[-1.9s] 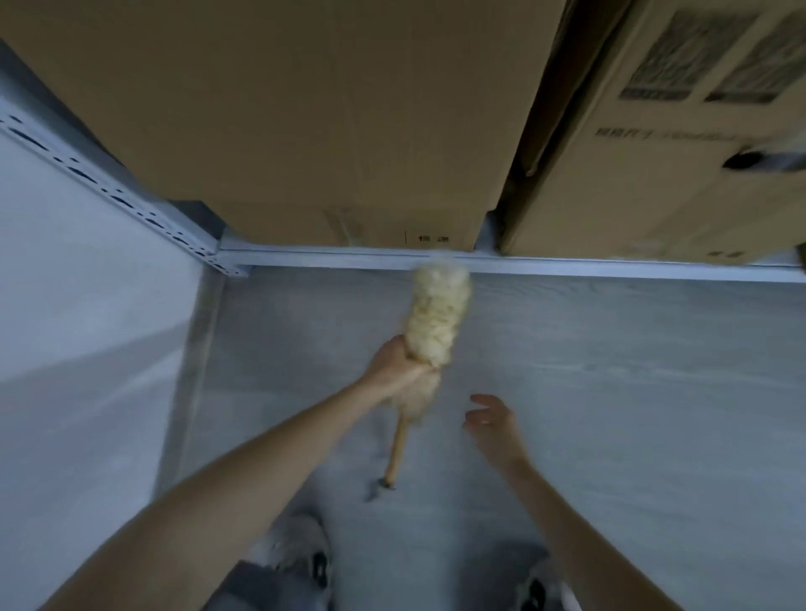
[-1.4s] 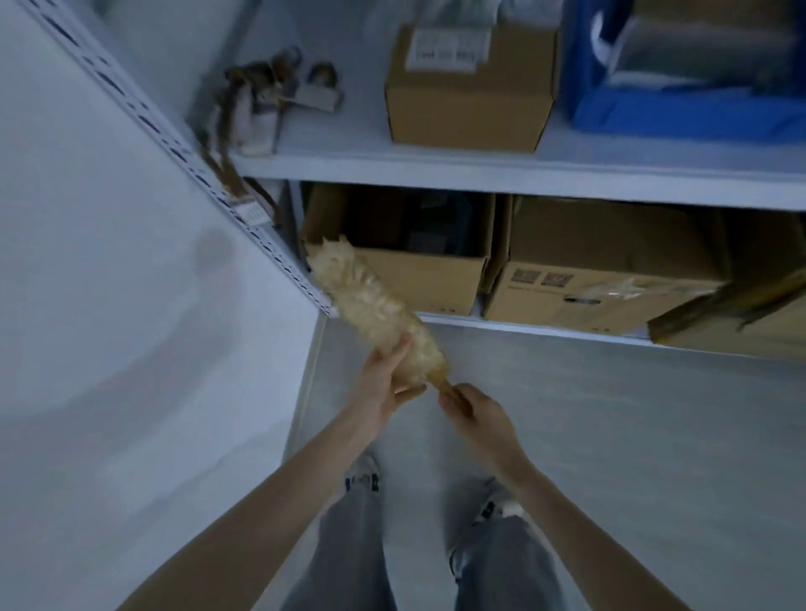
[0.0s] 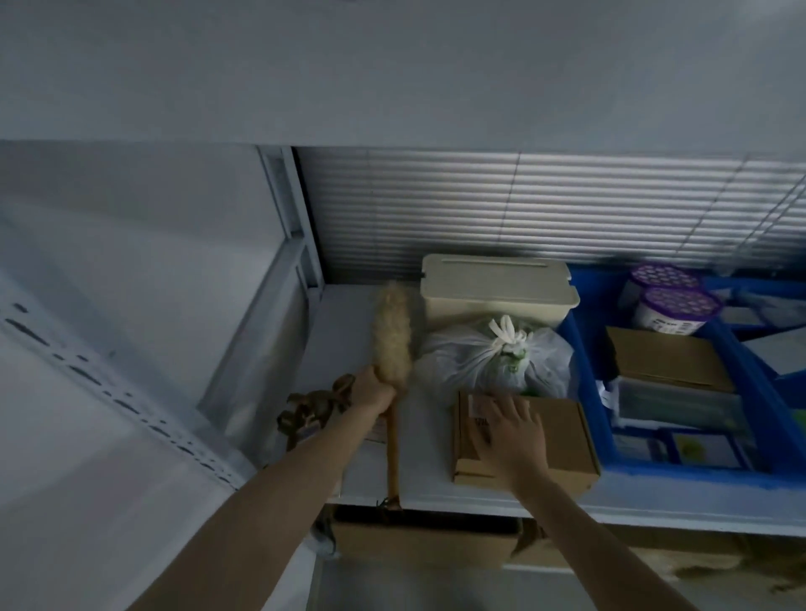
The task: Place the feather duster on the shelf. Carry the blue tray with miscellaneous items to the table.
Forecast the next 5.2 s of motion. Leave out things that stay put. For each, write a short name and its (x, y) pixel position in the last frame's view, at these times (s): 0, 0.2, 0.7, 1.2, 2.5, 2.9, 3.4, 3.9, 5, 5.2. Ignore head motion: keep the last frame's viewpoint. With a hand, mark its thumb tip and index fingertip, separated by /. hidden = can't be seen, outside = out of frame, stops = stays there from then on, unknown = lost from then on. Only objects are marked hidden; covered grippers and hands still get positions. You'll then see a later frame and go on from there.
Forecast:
feather duster with wooden handle: (392, 375) (397, 364) (401, 360) (400, 360) (397, 363) (397, 363) (397, 363) (397, 363) hidden hidden
blue tray with purple-lidded tubs and miscellaneous items: (674, 378) (674, 378) (674, 378) (674, 378) (674, 378) (665, 377) (679, 422) (727, 557) outside outside
left hand: (397, 393)/(392, 380) (408, 370)/(396, 361) (371, 436)/(379, 415) (407, 434)/(410, 427) (667, 448)/(665, 446) (646, 445)/(646, 444) (644, 416)/(647, 415) (716, 476)/(711, 469) outside outside
right hand: (476, 426)/(480, 406) (475, 429)/(481, 404) (474, 429)/(481, 404) (475, 428)/(482, 404) (719, 464)/(713, 477) (716, 459)/(720, 468) (777, 530)/(768, 527) outside unknown

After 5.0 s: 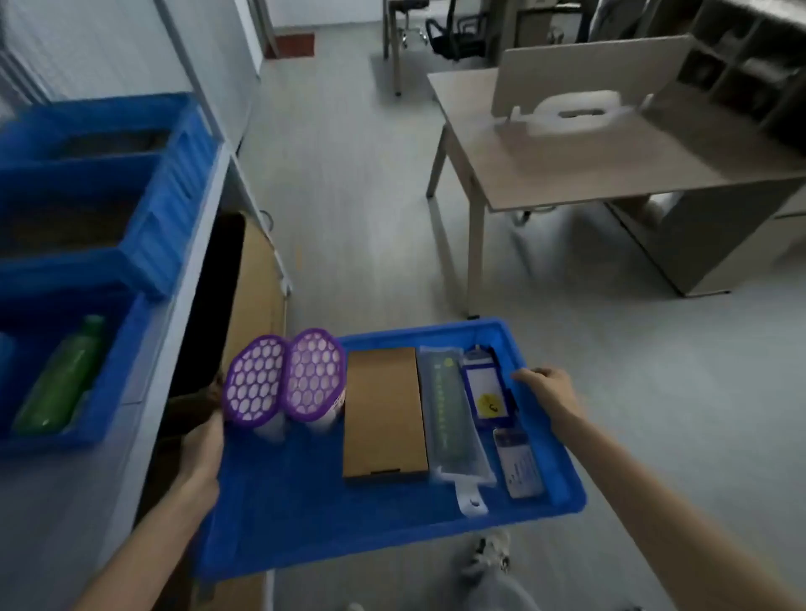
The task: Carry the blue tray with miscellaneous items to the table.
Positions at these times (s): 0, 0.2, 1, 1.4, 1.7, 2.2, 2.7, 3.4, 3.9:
blue tray with purple-lidded tubs and miscellaneous items: (388, 441) (501, 370) outside outside outside outside outside outside outside
left hand: (231, 399)/(235, 404) (380, 308)/(375, 324) (763, 153)/(759, 163) outside outside outside outside outside outside
right hand: (510, 376)/(516, 386) (652, 319)/(642, 347) outside outside outside outside outside outside outside

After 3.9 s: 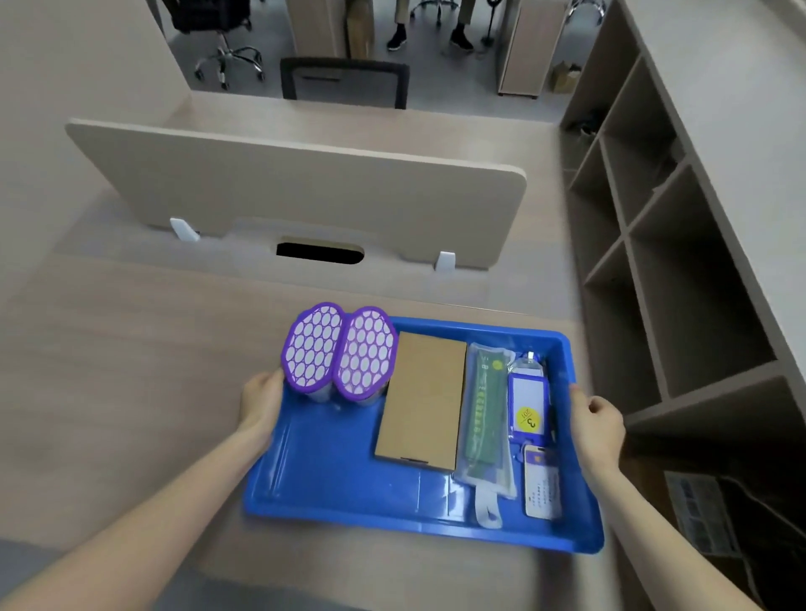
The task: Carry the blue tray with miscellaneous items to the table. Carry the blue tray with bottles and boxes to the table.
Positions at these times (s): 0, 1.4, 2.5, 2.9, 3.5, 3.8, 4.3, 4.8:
left hand: (286, 372)/(280, 383) outside outside outside outside outside outside outside
right hand: (574, 387)/(570, 413) outside outside outside outside outside outside outside

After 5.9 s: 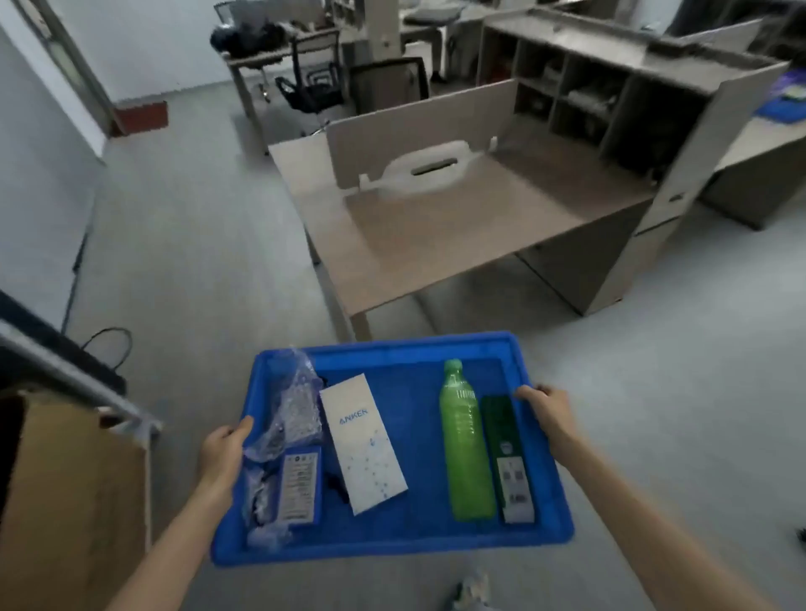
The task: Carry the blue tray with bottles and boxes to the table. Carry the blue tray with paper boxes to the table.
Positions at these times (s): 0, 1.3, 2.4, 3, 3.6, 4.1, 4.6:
blue tray with green bottle and boxes: (393, 447) outside (723, 157) (676, 164) (672, 160) (660, 161) (660, 161)
left hand: (255, 423)/(253, 444) (784, 146)/(784, 146) (717, 117)/(726, 120) (686, 130)/(683, 131) (696, 134)/(690, 137) (707, 131)/(701, 137) outside
right hand: (511, 395)/(521, 402) outside (794, 92)/outside (739, 102)/(742, 103) (756, 107)/(750, 109) (764, 103)/(760, 100) (783, 179)/(788, 178)

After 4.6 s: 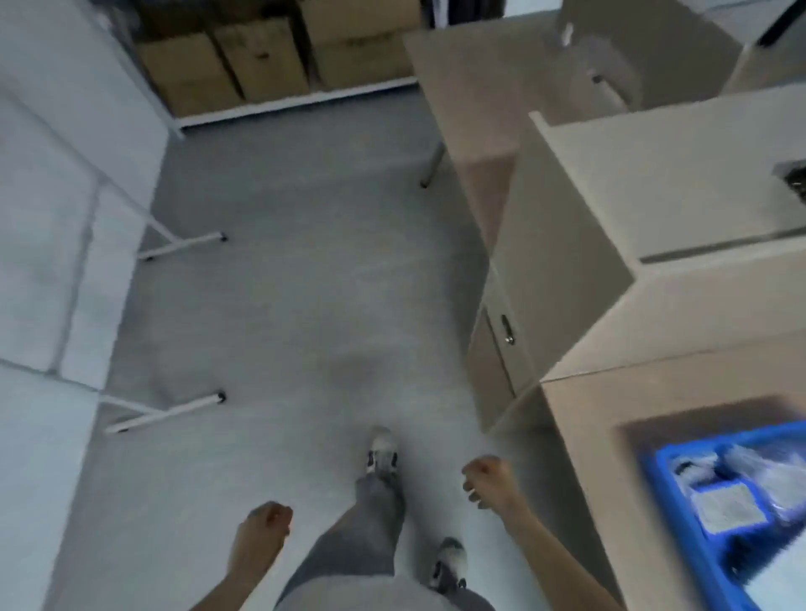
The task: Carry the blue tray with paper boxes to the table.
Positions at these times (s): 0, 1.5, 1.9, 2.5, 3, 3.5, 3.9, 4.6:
right hand: (470, 474)/(469, 481) (319, 76)/(323, 80) (336, 48)/(332, 41) outside outside outside outside outside

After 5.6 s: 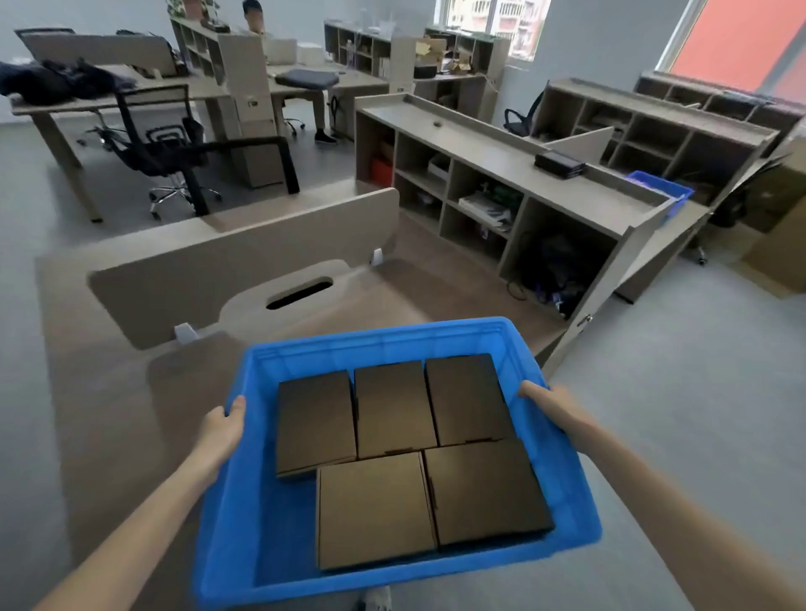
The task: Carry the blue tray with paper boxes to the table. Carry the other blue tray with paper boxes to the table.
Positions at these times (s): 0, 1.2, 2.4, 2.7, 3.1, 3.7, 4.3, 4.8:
deep blue tray with paper boxes: (393, 454) (455, 283) (450, 281) (454, 276) (429, 327) hidden hidden hidden
left hand: (241, 396)/(243, 422) (370, 294)/(368, 310) (374, 304)/(363, 312) (376, 329)/(374, 339) outside unknown
right hand: (514, 391)/(524, 401) (486, 243)/(489, 248) (491, 250)/(493, 250) (485, 262)/(478, 252) (450, 482)/(455, 482) unknown

